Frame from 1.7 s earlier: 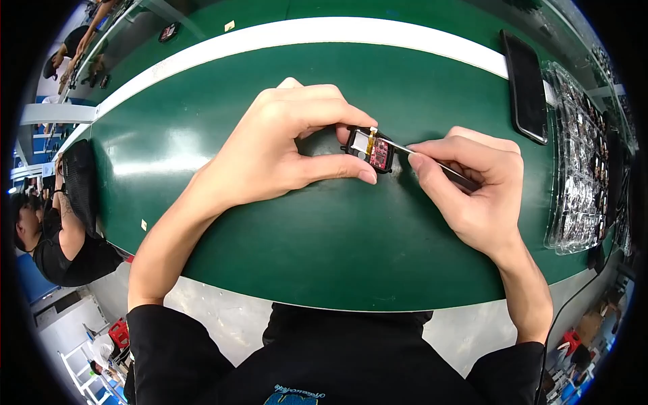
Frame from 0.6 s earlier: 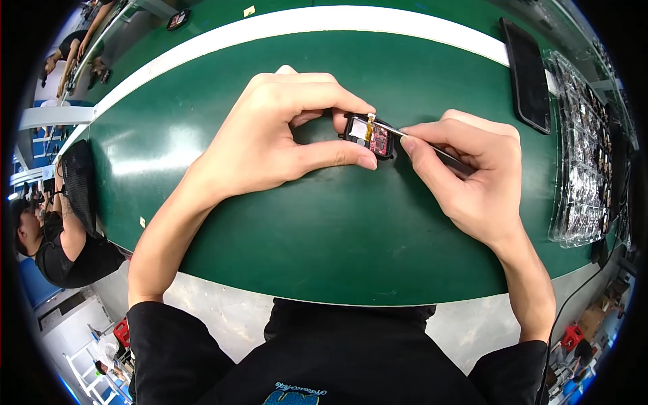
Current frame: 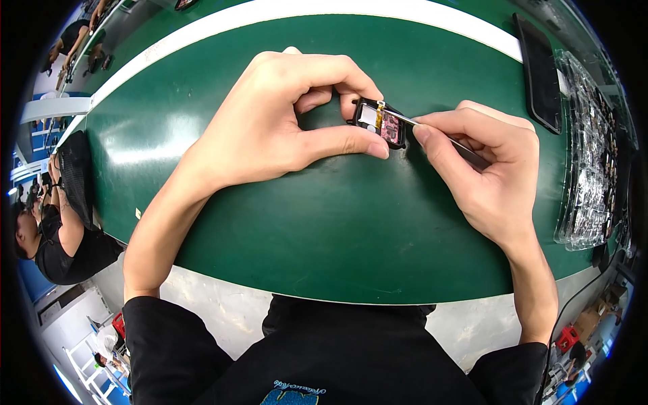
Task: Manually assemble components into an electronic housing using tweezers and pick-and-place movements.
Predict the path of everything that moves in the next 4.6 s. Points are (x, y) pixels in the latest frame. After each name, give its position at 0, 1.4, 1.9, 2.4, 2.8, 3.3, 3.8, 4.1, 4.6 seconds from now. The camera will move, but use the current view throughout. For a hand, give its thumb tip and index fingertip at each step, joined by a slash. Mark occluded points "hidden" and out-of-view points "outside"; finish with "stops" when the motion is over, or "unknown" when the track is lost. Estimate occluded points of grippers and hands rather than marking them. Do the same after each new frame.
open black smartwatch housing: (380, 124) (380, 123) (380, 121) (382, 125) (376, 128) (373, 132) stops
left hand: (359, 154)/(371, 105) (362, 149)/(373, 104) (360, 151)/(372, 103) (364, 153)/(372, 105) (354, 162)/(373, 108) (353, 168)/(377, 113) (353, 169)/(376, 114) (357, 168)/(382, 115) (358, 171)/(380, 122)
right hand: (428, 131)/(424, 129) (425, 133)/(418, 127) (426, 130)/(419, 124) (430, 138)/(421, 114) (427, 139)/(421, 121) (427, 144)/(419, 128) unknown

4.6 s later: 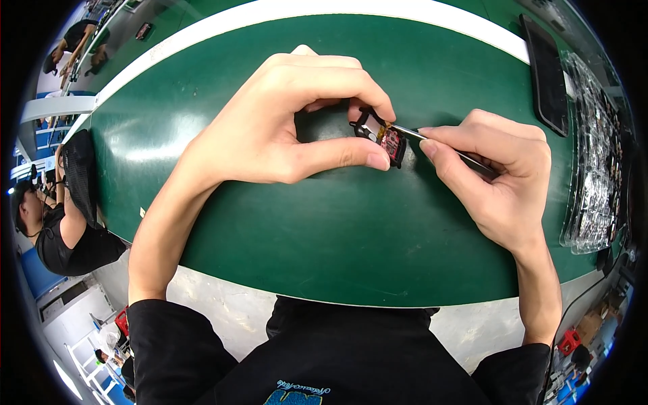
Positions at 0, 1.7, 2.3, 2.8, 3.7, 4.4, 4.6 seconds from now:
metal tweezers: (444, 149) (442, 148) (445, 150) (444, 152) (442, 156) (466, 130) (481, 102)
open black smartwatch housing: (381, 138) (381, 133) (378, 134) (378, 134) (380, 135) (233, 111) (199, 127)
left hand: (365, 172)/(387, 122) (365, 166)/(389, 116) (363, 165)/(386, 117) (362, 162)/(385, 116) (365, 165)/(387, 115) (272, 123)/(257, 94) (269, 53)/(245, 34)
right hand: (434, 148)/(426, 132) (439, 146)/(430, 129) (435, 146)/(426, 132) (433, 148)/(429, 132) (434, 148)/(427, 132) (455, 129)/(454, 115) (470, 100)/(471, 88)

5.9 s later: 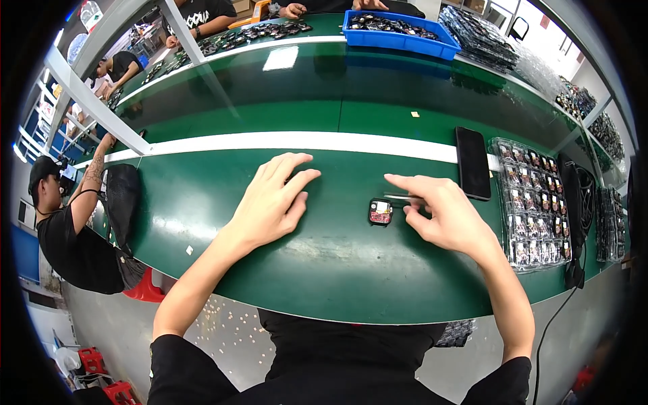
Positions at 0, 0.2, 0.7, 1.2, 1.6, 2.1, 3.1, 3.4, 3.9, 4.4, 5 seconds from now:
metal tweezers: (408, 198) (418, 199) (411, 209) (407, 227) (405, 225) (404, 225) (404, 229) (403, 229) (405, 230) (413, 215) (398, 223)
open black smartwatch housing: (294, 178) (279, 173) stops
open black smartwatch housing: (381, 212) (381, 212) (376, 208) (373, 221) (373, 220) (374, 217) (370, 224) (369, 224) (367, 226) (370, 224) (381, 222)
left hand: (303, 198)/(316, 174) (357, 232)/(370, 193) (365, 229)/(372, 196) (361, 239)/(374, 208) (360, 238)/(374, 207) (362, 234)/(372, 207) (353, 241)/(372, 214) (354, 238)/(373, 214) (355, 240)/(369, 218) (358, 242)/(374, 214) (347, 234)/(364, 195)
right hand: (407, 213)/(391, 185) (410, 205)/(403, 191) (403, 211)/(401, 205) (402, 227)/(399, 222) (400, 225)/(398, 219) (401, 227)/(399, 215) (401, 228)/(398, 222) (400, 228)/(397, 223) (398, 231)/(393, 222) (407, 217)/(407, 211) (385, 238)/(392, 213)

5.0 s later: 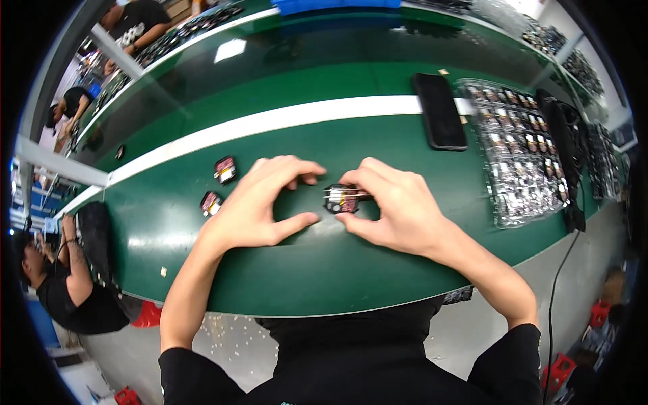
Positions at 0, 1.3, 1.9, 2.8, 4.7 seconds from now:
metal tweezers: (362, 194) (389, 147) (364, 196) stops
open black smartwatch housing: (226, 169) (320, 193) (321, 198) (322, 192) (318, 202)
left hand: (309, 218)/(317, 171) (313, 217)/(319, 179) (317, 224)/(324, 184) (319, 216)/(320, 180) (315, 224)/(322, 193)
right hand: (352, 214)/(353, 184) (387, 151)/(373, 137) (359, 197)/(353, 192) (359, 197)/(350, 184) (356, 202)/(347, 193)

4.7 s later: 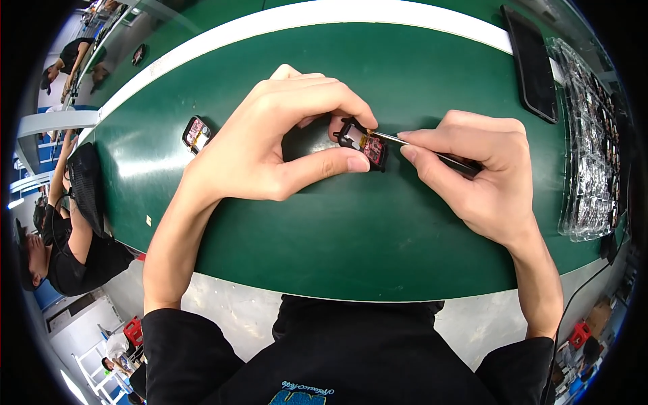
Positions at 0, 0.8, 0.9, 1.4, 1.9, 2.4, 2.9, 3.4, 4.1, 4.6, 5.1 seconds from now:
metal tweezers: (425, 151) (440, 133) (446, 118) (427, 145) (599, 181) (606, 222) (582, 143) (454, 135) (436, 146) stops
open black smartwatch housing: (362, 144) (364, 142) (367, 137) (389, 147) (588, 166) (603, 209) hidden hidden hidden hidden hidden
open black smartwatch housing: (139, 54) (139, 54) (139, 54) (139, 54) (155, 42) (166, 33) (415, 178) (390, 156) (376, 137) (379, 135) (372, 139)
left hand: (349, 173)/(367, 128) (351, 173)/(376, 114) (353, 168)/(379, 114) (358, 179)/(401, 96) (182, 32)/(167, 22) (168, 40)/(169, 20) (388, 181)/(433, 139) (376, 183)/(391, 126) (366, 175)/(386, 113) (370, 171)/(375, 117) (360, 177)/(374, 121)
right hand: (416, 152)/(406, 135) (431, 141)/(427, 126) (433, 123)/(431, 102) (394, 170)/(401, 125) (579, 176)/(597, 163) (600, 210)/(609, 211) (581, 157)/(574, 133) (439, 136)/(428, 115) (425, 147)/(419, 134) (432, 145)/(425, 125) (427, 150)/(421, 132)

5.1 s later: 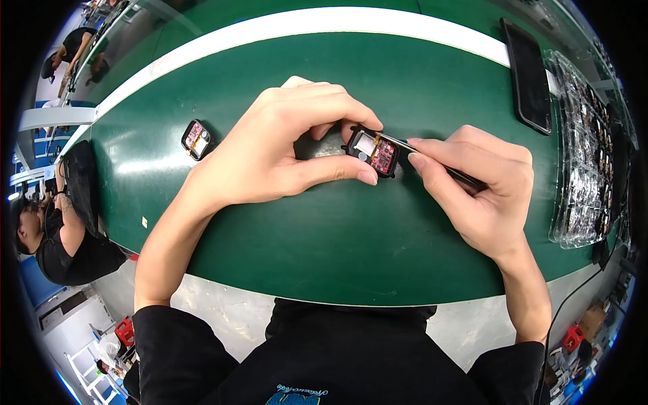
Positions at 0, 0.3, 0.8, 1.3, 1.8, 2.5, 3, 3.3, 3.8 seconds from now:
right hand: (424, 160)/(418, 142) (423, 161)/(416, 147) (421, 161)/(415, 150) (422, 162)/(417, 150) (422, 163)/(416, 150) (422, 165)/(418, 157) (420, 158)/(414, 144) (419, 162)/(417, 154) (421, 159)/(421, 153)

